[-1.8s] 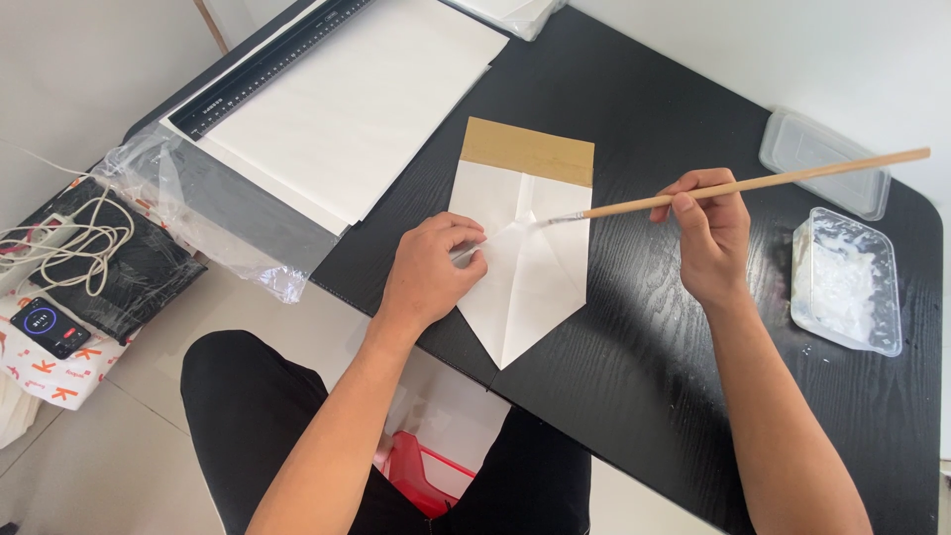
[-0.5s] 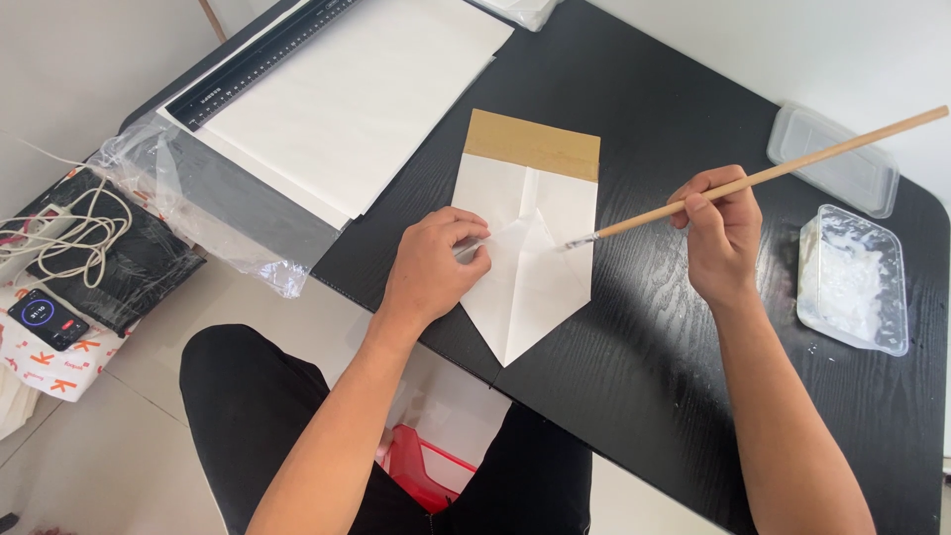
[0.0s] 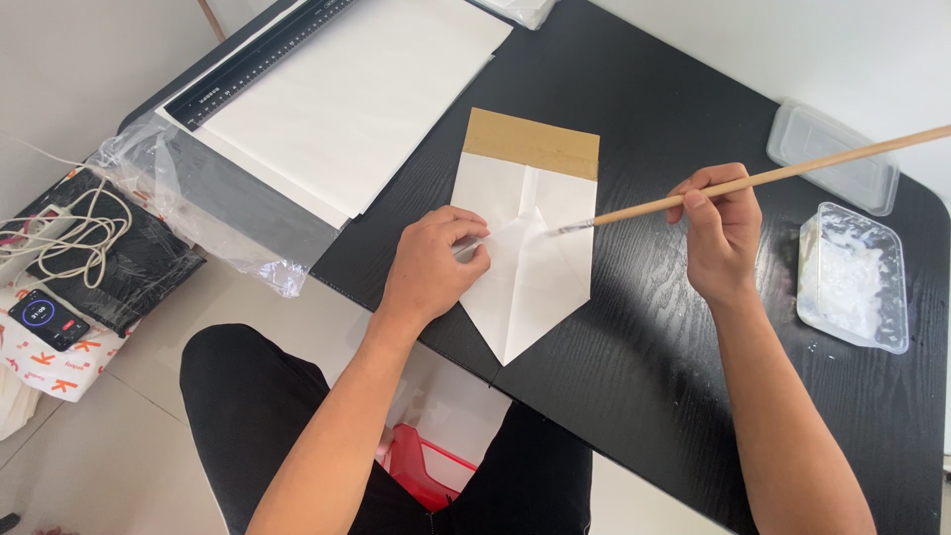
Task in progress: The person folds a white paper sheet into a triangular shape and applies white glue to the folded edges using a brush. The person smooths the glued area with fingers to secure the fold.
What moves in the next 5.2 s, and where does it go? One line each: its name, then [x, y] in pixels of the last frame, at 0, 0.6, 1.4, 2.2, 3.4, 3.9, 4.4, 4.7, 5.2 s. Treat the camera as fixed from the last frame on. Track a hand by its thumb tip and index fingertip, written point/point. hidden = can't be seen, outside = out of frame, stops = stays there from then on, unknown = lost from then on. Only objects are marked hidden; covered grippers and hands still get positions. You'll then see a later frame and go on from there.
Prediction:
long wooden glue brush: [755, 180] [751, 184] [876, 203] [922, 405] [926, 410] [922, 397] stops
right hand: [691, 186]/[683, 189] [694, 182]/[685, 183] [898, 207]/[883, 205] [886, 388]/[922, 360] [918, 431]/[883, 435] [874, 419]/[868, 433] [710, 398]/[716, 403] [593, 293]/[599, 250] [557, 274]/[557, 232]

